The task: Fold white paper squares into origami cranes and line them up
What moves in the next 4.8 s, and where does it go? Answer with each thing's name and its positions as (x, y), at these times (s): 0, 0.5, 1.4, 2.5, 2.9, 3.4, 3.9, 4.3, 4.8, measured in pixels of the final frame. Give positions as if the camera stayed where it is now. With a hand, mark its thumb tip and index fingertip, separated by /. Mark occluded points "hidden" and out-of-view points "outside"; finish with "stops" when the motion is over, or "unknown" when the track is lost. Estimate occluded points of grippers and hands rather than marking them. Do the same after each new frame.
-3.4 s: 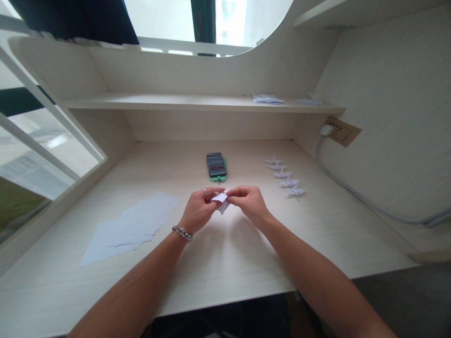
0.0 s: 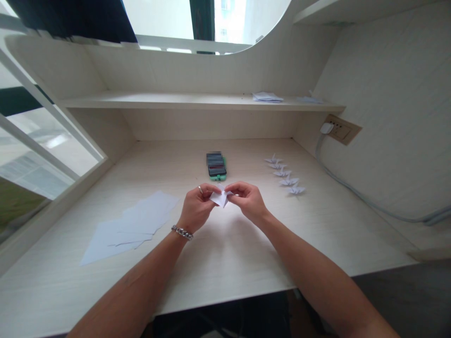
left hand: (225, 198)/(221, 194) (224, 197)/(220, 191) (220, 192)/(214, 188) (226, 195)/(222, 194) (219, 188)/(222, 190) (223, 197)/(225, 193) (224, 199)/(224, 198) (224, 198)/(223, 199) (222, 193)/(221, 193)
right hand: (226, 196)/(225, 192) (224, 194)/(226, 186) (220, 205)/(220, 191) (225, 195)/(223, 192) (227, 189)/(226, 193) (224, 193)/(226, 194) (223, 199)/(223, 200) (224, 201)/(222, 204) (225, 195)/(224, 196)

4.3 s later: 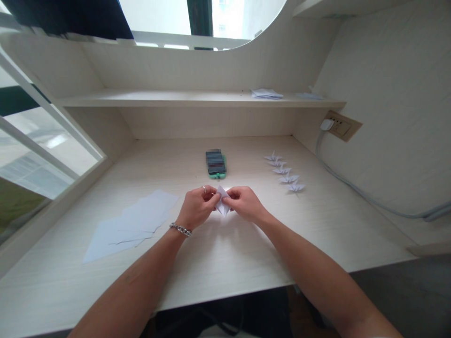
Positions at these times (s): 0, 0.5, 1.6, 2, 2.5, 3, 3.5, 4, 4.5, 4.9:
right hand: (223, 198)/(222, 202) (224, 193)/(223, 194) (224, 193)/(225, 194) (225, 193)/(225, 194) (225, 190)/(222, 191) (224, 191)/(224, 192) (224, 191)/(223, 192) (227, 193)/(225, 186) (231, 185)/(231, 182) (225, 193)/(227, 188)

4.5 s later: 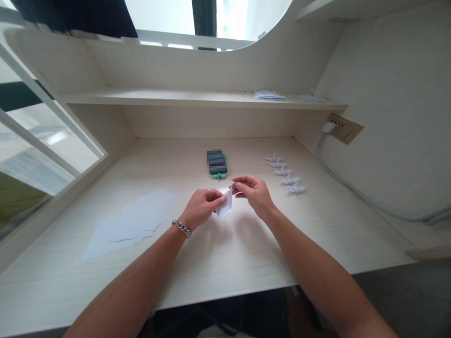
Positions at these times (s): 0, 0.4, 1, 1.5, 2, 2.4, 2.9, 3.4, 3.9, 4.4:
partly folded white origami paper: (225, 203) (225, 204) (225, 204) (226, 204) (225, 198) (225, 193) (227, 193) (225, 193) (225, 194) (226, 197)
left hand: (229, 200)/(225, 204) (228, 199)/(226, 204) (229, 200)/(226, 205) (229, 201)/(226, 206) (227, 193)/(225, 194) (229, 197)/(224, 188) (228, 197)/(225, 187) (233, 206)/(228, 189) (231, 207)/(227, 187) (225, 196)/(224, 192)
right hand: (233, 185)/(232, 182) (227, 193)/(229, 188) (227, 193)/(229, 184) (229, 187)/(228, 184) (227, 188)/(227, 187) (224, 192)/(226, 191) (225, 191)/(227, 190) (225, 191)/(227, 189) (225, 191)/(227, 189) (224, 194)/(225, 193)

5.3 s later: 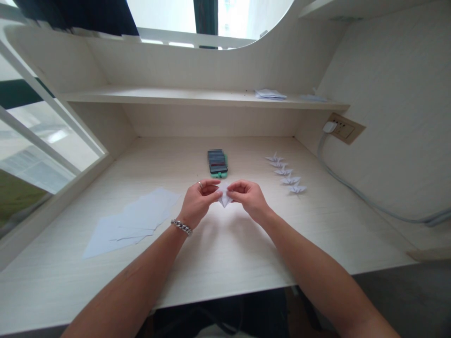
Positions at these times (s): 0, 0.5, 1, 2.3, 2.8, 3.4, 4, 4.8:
left hand: (225, 193)/(220, 184) (223, 188)/(219, 190) (224, 192)/(222, 195) (225, 194)/(221, 195) (217, 184)/(214, 185) (225, 189)/(224, 185) (226, 190)/(224, 185) (222, 188)/(225, 184)

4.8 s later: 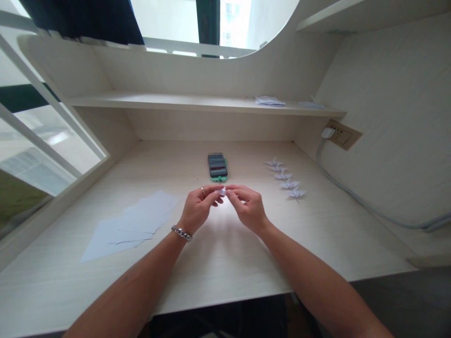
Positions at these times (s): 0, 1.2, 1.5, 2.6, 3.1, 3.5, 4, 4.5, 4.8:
partly folded white origami paper: (222, 192) (222, 201) (219, 200) (218, 197) (225, 198) (223, 198) (223, 197) (218, 198) (217, 200)
left hand: (222, 192)/(225, 188) (228, 201)/(226, 192) (226, 201)/(222, 194) (220, 196)/(220, 189) (227, 201)/(230, 190) (223, 202)/(224, 189) (222, 199)/(224, 188) (225, 193)/(223, 189) (225, 195)/(224, 192)
right hand: (229, 193)/(223, 195) (227, 192)/(226, 193) (228, 195)/(225, 193) (223, 202)/(222, 194) (231, 198)/(224, 191) (229, 200)/(222, 191) (228, 198)/(221, 190) (227, 194)/(223, 191) (225, 196)/(223, 193)

